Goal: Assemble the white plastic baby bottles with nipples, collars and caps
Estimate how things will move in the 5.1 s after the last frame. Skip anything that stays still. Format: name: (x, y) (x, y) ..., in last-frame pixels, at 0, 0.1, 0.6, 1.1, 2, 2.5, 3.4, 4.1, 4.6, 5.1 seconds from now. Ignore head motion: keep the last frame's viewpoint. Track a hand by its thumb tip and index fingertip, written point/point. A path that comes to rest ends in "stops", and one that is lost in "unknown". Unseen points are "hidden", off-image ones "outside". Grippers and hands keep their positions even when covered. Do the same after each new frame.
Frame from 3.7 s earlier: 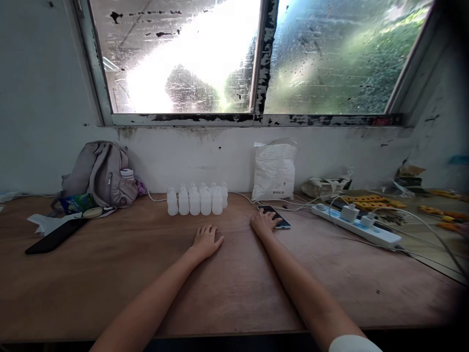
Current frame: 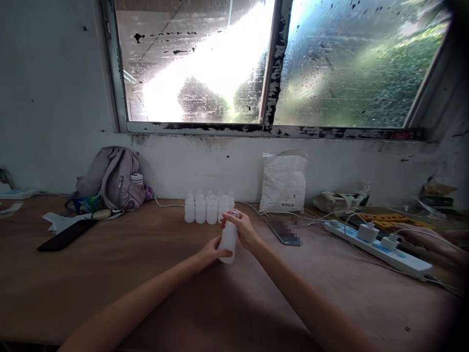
white plastic baby bottle: (228, 244) (227, 252) (227, 263) (227, 264) (226, 261) (228, 257) (206, 237) (213, 245) (226, 258) (210, 246)
clear dome cap: (232, 218) (232, 226) (232, 235) (233, 238) (233, 238) (237, 233) (256, 224) (255, 229) stops
white screw collar: (231, 226) (230, 232) (231, 242) (232, 244) (232, 243) (235, 239) (205, 222) (217, 229) (232, 242) (215, 229)
clear silicone nipple: hidden hidden hidden hidden hidden hidden (204, 215) hidden hidden (216, 222)
left hand: (233, 252)/(233, 240) (237, 248)/(237, 244) (237, 248)/(237, 247) (240, 259)/(238, 251) (235, 260)/(235, 259) (236, 255)/(235, 252) (214, 229)/(211, 227) (221, 246)/(220, 235) (232, 264)/(232, 257) (218, 247)/(220, 244)
right hand: (224, 215)/(224, 215) (225, 219)/(227, 222) (225, 222)/(227, 226) (225, 227)/(226, 229) (229, 228)/(229, 223) (232, 224)/(231, 220) (249, 232)/(252, 223) (226, 227)/(229, 223) (228, 233)/(235, 240) (230, 234)/(230, 230)

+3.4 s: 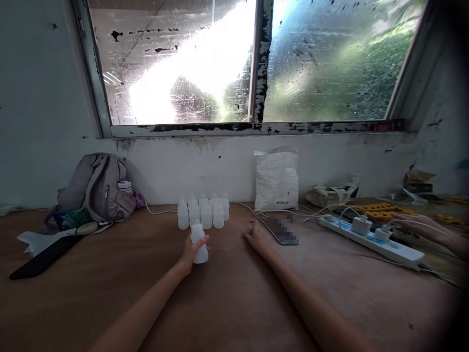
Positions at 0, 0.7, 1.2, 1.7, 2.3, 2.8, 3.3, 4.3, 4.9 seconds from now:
white plastic baby bottle: (199, 246) (207, 255) (221, 270) (204, 257) (207, 260) (209, 263) (169, 227) (170, 216) (170, 220)
white screw collar: (197, 230) (211, 237) (226, 250) (208, 236) (213, 239) (217, 240) (228, 238) (224, 241) (211, 248)
clear silicone nipple: (196, 222) hidden hidden (210, 229) (216, 232) (220, 234) (233, 236) (228, 240) (213, 245)
left hand: (208, 236)/(205, 233) (216, 254)/(214, 241) (228, 273)/(228, 266) (212, 256)/(215, 251) (215, 261)/(217, 256) (218, 264)/(220, 259) (177, 224)/(169, 221) (173, 223)/(168, 216) (212, 252)/(212, 242)
right hand: (245, 235)/(248, 225) (220, 233)/(223, 228) (222, 240)/(230, 247) (224, 241)/(225, 235) (222, 239)/(220, 234) (219, 237)/(217, 238) (226, 239)/(230, 232) (222, 247)/(225, 238) (214, 245)/(213, 243)

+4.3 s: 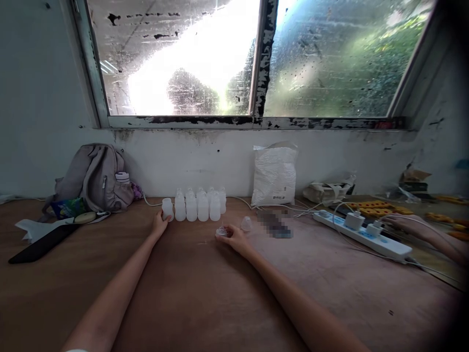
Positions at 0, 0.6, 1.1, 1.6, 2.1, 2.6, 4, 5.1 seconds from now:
white screw collar: (221, 234) (207, 239) (203, 244) (203, 241) (205, 246) (205, 244) (207, 243) (204, 240)
clear silicone nipple: (225, 233) (210, 237) (207, 243) (205, 240) (206, 246) (206, 244) (208, 242) (201, 240)
left hand: (171, 216)/(166, 210) (208, 243)/(208, 234) (203, 241)/(206, 236) (203, 238)/(206, 233) (207, 242)/(208, 239) (207, 240)/(209, 238) (208, 241)/(212, 239) (203, 238)/(205, 233)
right hand: (219, 239)/(221, 230) (211, 237)/(210, 235) (209, 241)/(208, 235) (209, 241)/(208, 238) (207, 244)/(210, 245) (207, 243)/(210, 245) (209, 246)/(213, 244) (205, 249)/(204, 233)

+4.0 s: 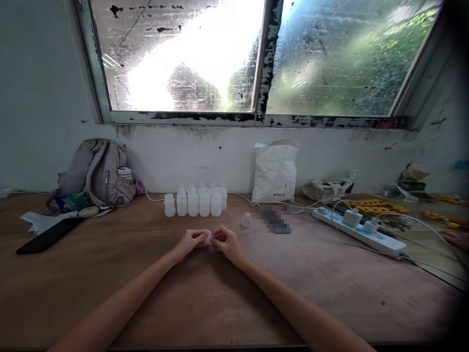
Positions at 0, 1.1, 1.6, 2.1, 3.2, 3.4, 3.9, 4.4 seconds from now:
white screw collar: (208, 238) (205, 235) (207, 223) (203, 228) stops
clear silicone nipple: (210, 237) (202, 235) (174, 223) (169, 228) stops
white plastic baby bottle: hidden hidden hidden hidden hidden hidden (180, 191) (206, 213)
clear dome cap: hidden hidden hidden hidden hidden hidden (178, 181) (199, 188)
left hand: (209, 235)/(213, 234) (205, 232)/(206, 228) (185, 222)/(181, 219) (176, 227)/(175, 223) (169, 202)/(169, 203) (176, 182)/(174, 183) (181, 178)/(176, 177) (202, 176)/(203, 180)
right hand: (210, 240)/(214, 239) (206, 243)/(206, 228) (208, 228)/(208, 218) (206, 231)/(204, 224) (209, 222)/(207, 223) (210, 221)/(208, 223) (214, 218)/(213, 218) (215, 209)/(211, 206)

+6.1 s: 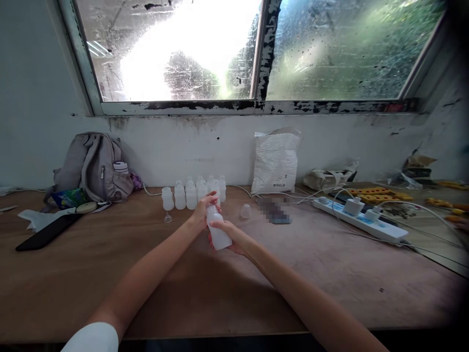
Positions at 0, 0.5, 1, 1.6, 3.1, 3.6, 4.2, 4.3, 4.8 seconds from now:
white plastic baby bottle: (218, 231) (218, 214) (233, 208) (258, 199) (230, 232) (228, 239) (214, 228) (207, 231) (201, 231)
clear dome cap: (212, 204) (206, 199) (205, 194) (232, 209) hidden hidden (234, 210) stops
white collar with nipple: (212, 211) (211, 206) (226, 202) (259, 190) (237, 213) (239, 213) (224, 210) (219, 215) (214, 215)
left hand: (218, 197)/(216, 191) (214, 191)/(209, 193) (214, 193)/(210, 189) (236, 215)/(232, 202) (235, 241)/(239, 239) (227, 234)/(236, 248) (222, 233)/(221, 233) (215, 237)/(213, 236) (208, 231)/(210, 225)
right hand: (211, 223)/(209, 226) (215, 222)/(222, 215) (230, 213)/(237, 208) (250, 201)/(261, 197) (229, 212)/(231, 210) (234, 218)/(230, 216) (224, 213)/(226, 218) (219, 220)/(222, 223) (218, 218)/(218, 218)

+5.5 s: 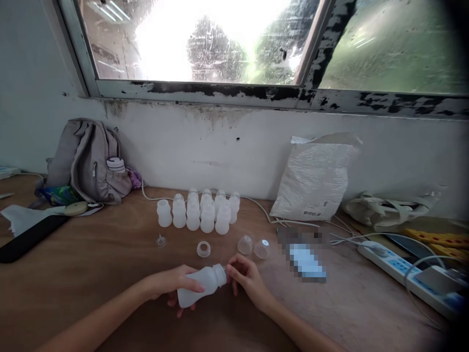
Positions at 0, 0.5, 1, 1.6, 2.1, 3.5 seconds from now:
white plastic baby bottle: (198, 287) (196, 300) (193, 304) (203, 279) hidden (180, 279)
right hand: (226, 267)/(229, 271) (225, 274)/(223, 272) (224, 280)/(219, 272) (226, 267)/(224, 265) (221, 276)/(222, 270) (222, 278)/(223, 270)

